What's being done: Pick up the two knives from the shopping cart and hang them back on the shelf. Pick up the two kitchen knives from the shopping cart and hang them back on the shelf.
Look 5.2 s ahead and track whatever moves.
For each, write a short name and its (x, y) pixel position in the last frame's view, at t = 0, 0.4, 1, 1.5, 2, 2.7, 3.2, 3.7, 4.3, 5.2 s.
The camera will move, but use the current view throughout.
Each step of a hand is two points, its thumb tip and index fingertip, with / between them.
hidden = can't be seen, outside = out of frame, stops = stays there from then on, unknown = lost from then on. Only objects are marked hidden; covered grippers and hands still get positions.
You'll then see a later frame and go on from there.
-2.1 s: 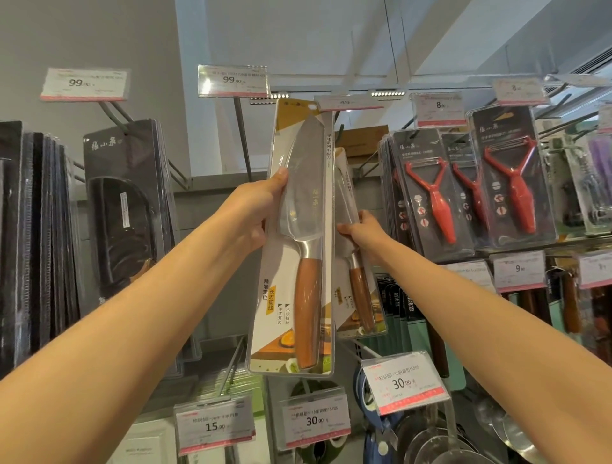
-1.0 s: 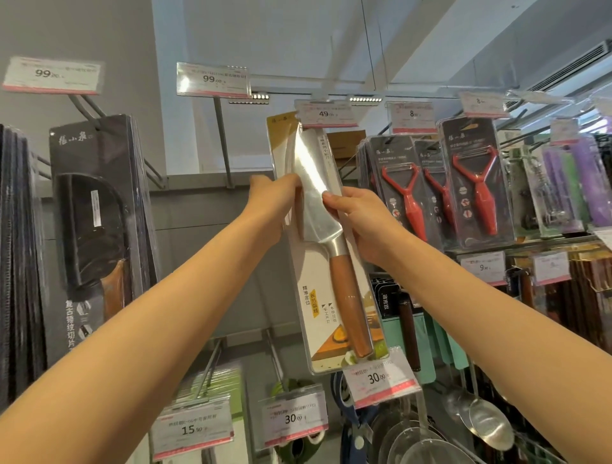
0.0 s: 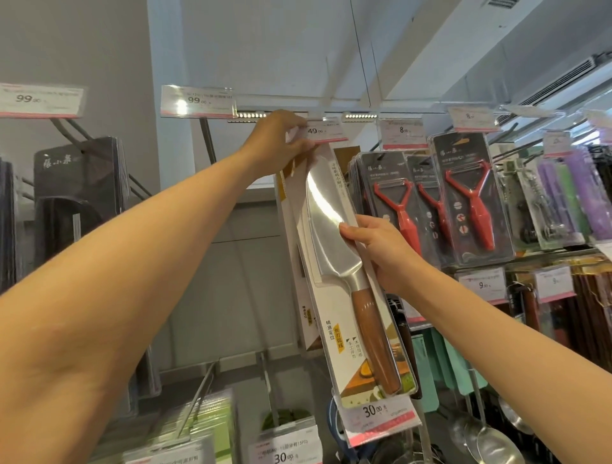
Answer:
chef's knife in white and yellow pack: (350, 270) (348, 285) (338, 264) (333, 269) (322, 270) (313, 263) (312, 263) (299, 256) (299, 256) hidden
49 price tag: (320, 131) (326, 117) (324, 117) (321, 126) (313, 138) (313, 138) (313, 138) (313, 138) (313, 138) hidden
left hand: (312, 135)/(307, 119) (309, 111)/(304, 136) (309, 107)/(306, 130) (311, 130)/(308, 130) (286, 200)/(261, 193) (308, 275)/(291, 259) (310, 274)/(292, 263) (306, 272)/(299, 266) outside unknown
right hand: (338, 227)/(329, 226) (337, 242)/(326, 241) (333, 227)/(326, 227) (327, 237)/(320, 237) (318, 240)/(312, 238) (318, 245)/(328, 241) (322, 244)/(330, 241) (329, 269)/(327, 257) outside unknown

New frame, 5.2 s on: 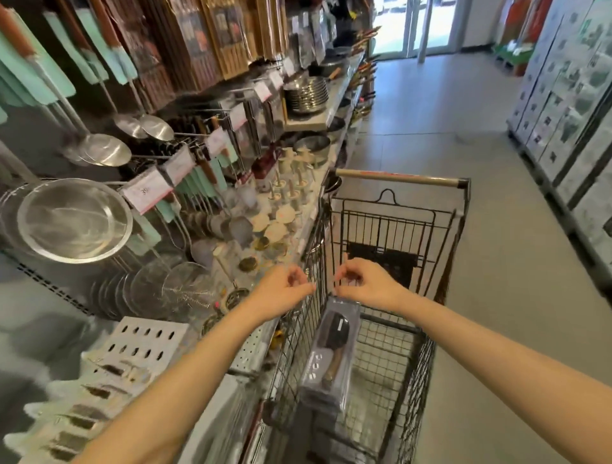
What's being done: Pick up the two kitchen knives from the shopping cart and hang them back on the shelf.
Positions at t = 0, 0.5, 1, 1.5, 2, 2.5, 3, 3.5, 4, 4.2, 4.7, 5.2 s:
cleaver in grey pack: (332, 350) (332, 350) (332, 350) (335, 345) (343, 352) (375, 358) (383, 360) (380, 359) (374, 348) (374, 338) (371, 302) (378, 224)
cleaver in grey pack: hidden hidden hidden hidden (324, 319) (333, 343) (336, 344) (330, 336) (328, 327) (334, 318) (345, 293) (346, 229)
left hand: (316, 283)/(309, 286) (329, 319)/(326, 312) (334, 338)/(330, 324) (333, 341)/(325, 327) (331, 339)/(325, 329) (342, 354)/(323, 337) (357, 369)/(330, 334) (342, 356)/(327, 333) (328, 339)/(324, 329) (330, 333)/(328, 319) (345, 306)/(340, 295) (364, 270)/(333, 235)
right hand: (331, 289)/(332, 282) (350, 324)/(349, 316) (344, 351)/(349, 346) (330, 350)/(348, 357) (342, 357)/(352, 360) (373, 360)/(384, 362) (379, 361)/(392, 364) (376, 359)/(390, 363) (370, 351)/(383, 356) (370, 340)/(386, 345) (365, 311)/(383, 313) (359, 250)/(380, 245)

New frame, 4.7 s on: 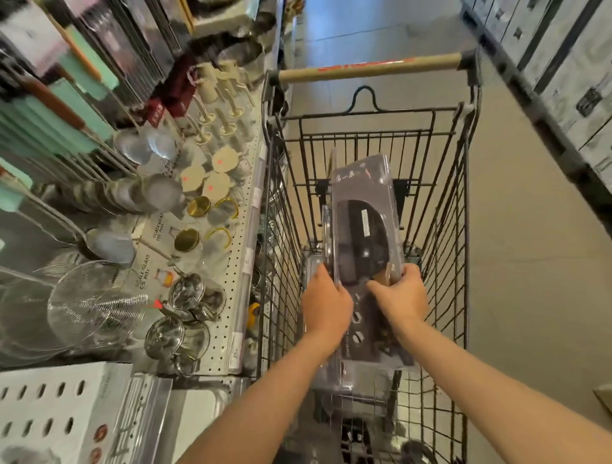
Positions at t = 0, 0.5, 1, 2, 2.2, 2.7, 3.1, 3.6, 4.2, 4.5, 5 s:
cleaver in grey pack: (368, 260) (388, 134) outside hidden hidden hidden hidden hidden hidden hidden hidden
cleaver in grey pack: (331, 258) (320, 161) (270, 34) hidden hidden hidden hidden hidden hidden hidden hidden
left hand: (336, 278)/(325, 262) (369, 230)/(301, 177) outside unknown
right hand: (365, 277)/(390, 274) (355, 196)/(391, 178) (339, 46)/outside unknown

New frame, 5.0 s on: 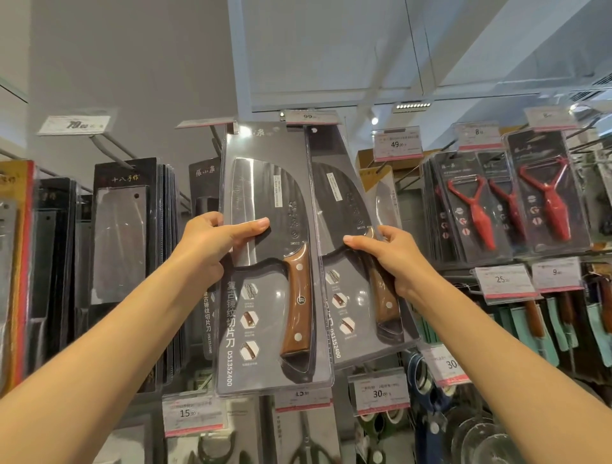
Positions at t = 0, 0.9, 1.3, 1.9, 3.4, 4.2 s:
cleaver in grey pack: (358, 247) (363, 249) (367, 250) (372, 252) (327, 250) hidden
cleaver in grey pack: (271, 256) (274, 250) (274, 250) (273, 247) (262, 265) (288, 270)
left hand: (271, 222)/(228, 224) (273, 214)/(233, 211) (275, 211)/(235, 211) (272, 207)/(245, 205) (264, 223)/(239, 218) (285, 235)/(241, 240)
right hand: (343, 241)/(349, 238) (348, 234)/(354, 237) (353, 230)/(358, 233) (359, 230)/(364, 235) (314, 261)/(333, 255) (296, 252)/(298, 242)

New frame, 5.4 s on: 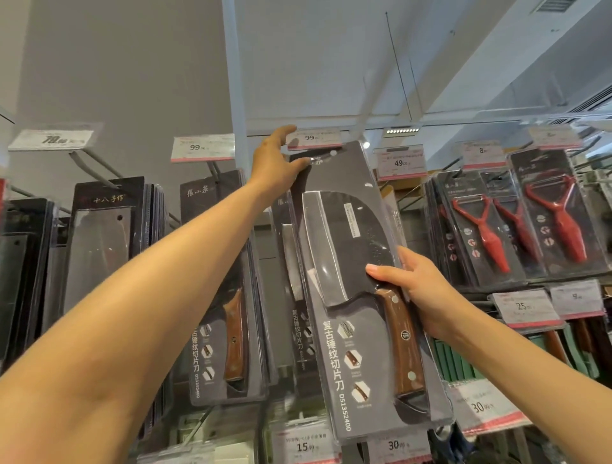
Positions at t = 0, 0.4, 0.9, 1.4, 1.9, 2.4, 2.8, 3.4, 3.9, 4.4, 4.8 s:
cleaver in grey pack: (361, 289) (365, 289) (355, 308) (346, 275) (350, 277) (356, 275) (351, 280) (326, 283) (317, 276) (317, 274) (308, 277)
99 price tag: (315, 139) (319, 135) (318, 128) (317, 125) (318, 123) (319, 124) (318, 132) (317, 140) stops
left hand: (307, 160)/(295, 128) (305, 138)/(298, 131) (300, 130)/(299, 128) (303, 126)/(301, 124) (304, 121)/(301, 121) (305, 122)/(301, 120) (302, 138)/(299, 127) (303, 156)/(293, 136) (302, 152)/(295, 144) (297, 204)/(282, 188) (308, 259)/(303, 264)
right hand: (366, 269)/(362, 258) (369, 269)/(365, 256) (355, 290)/(352, 274) (345, 256)/(340, 245) (348, 251)/(343, 246) (352, 245)/(345, 246) (345, 253)/(347, 255) (326, 269)/(327, 263) (316, 277)/(324, 271) (319, 281)/(335, 281) (345, 287)/(356, 267)

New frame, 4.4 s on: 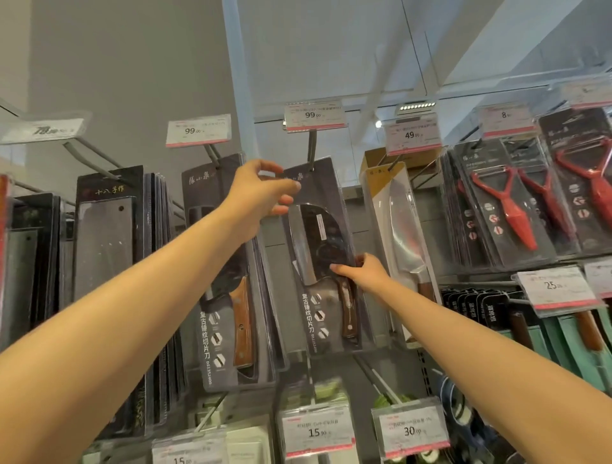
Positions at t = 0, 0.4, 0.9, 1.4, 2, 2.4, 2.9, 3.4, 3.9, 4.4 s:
cleaver in grey pack: (325, 258) (313, 262) (313, 262) hidden hidden hidden hidden hidden hidden hidden
left hand: (298, 185)/(283, 170) (311, 242)/(307, 248) (419, 395)/(434, 454) unknown
right hand: (328, 266)/(345, 265) (354, 270)/(365, 250) (508, 454)/(496, 458) unknown

